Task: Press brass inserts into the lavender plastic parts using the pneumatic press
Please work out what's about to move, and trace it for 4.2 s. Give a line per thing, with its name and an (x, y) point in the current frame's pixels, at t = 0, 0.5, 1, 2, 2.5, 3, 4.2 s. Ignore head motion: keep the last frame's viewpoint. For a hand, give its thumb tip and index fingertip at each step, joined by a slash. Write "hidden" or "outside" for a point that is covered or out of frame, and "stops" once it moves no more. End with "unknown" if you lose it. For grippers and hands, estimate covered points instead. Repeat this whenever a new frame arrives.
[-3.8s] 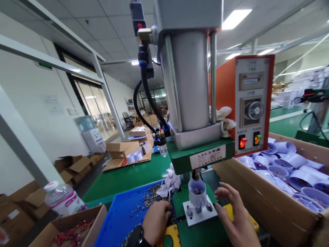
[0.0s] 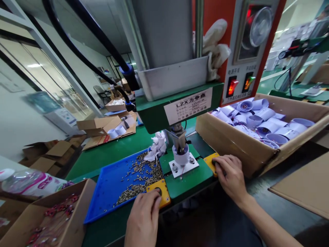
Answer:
left hand: (159, 197)/(161, 195) (160, 158)/(162, 157) (180, 150)/(179, 151) (164, 207)/(165, 194) (150, 177)/(151, 174) (151, 177)/(157, 176) (155, 174)/(159, 176)
right hand: (218, 164)/(213, 162) (176, 163)/(178, 140) (176, 162)/(177, 142) (214, 166)/(214, 165) (215, 167)/(214, 163) (209, 161)/(206, 156) (178, 225)/(179, 221)

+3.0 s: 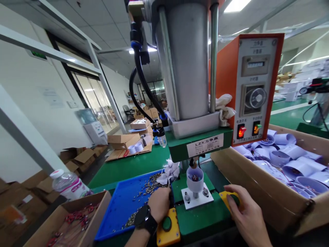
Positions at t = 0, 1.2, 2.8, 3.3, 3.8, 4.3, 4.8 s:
lavender plastic cup-shaped part: hidden hidden (194, 177) (195, 184) (195, 184) (193, 181) (193, 180)
right hand: (227, 196)/(225, 189) outside (193, 185)/(193, 164) (218, 197)/(216, 186) (209, 193)/(211, 173) (189, 190)/(188, 169) (190, 190)/(189, 167)

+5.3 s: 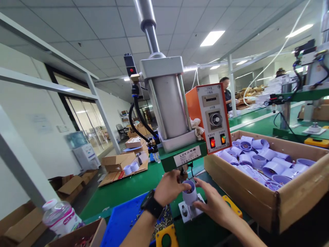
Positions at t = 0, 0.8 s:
lavender plastic cup-shaped part: (189, 192) (195, 196)
left hand: (189, 187)/(186, 184) (166, 218)/(167, 214)
right hand: (197, 201)/(193, 180) (231, 216)/(228, 211)

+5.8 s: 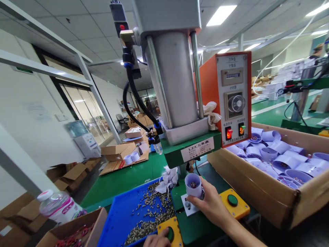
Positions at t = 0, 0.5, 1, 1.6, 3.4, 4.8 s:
right hand: (188, 196)/(189, 185) (231, 210)/(228, 202) (205, 197)/(205, 175) (190, 196)/(188, 175) (234, 203)/(232, 195) unknown

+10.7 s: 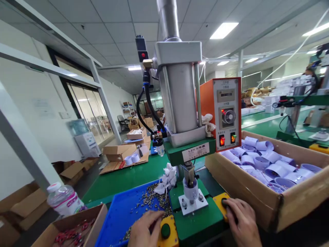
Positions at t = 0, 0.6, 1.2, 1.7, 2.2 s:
right hand: (227, 210)/(224, 203) (188, 195)/(188, 173) (189, 197)/(188, 174) (227, 209)/(225, 202) (227, 210)/(226, 205)

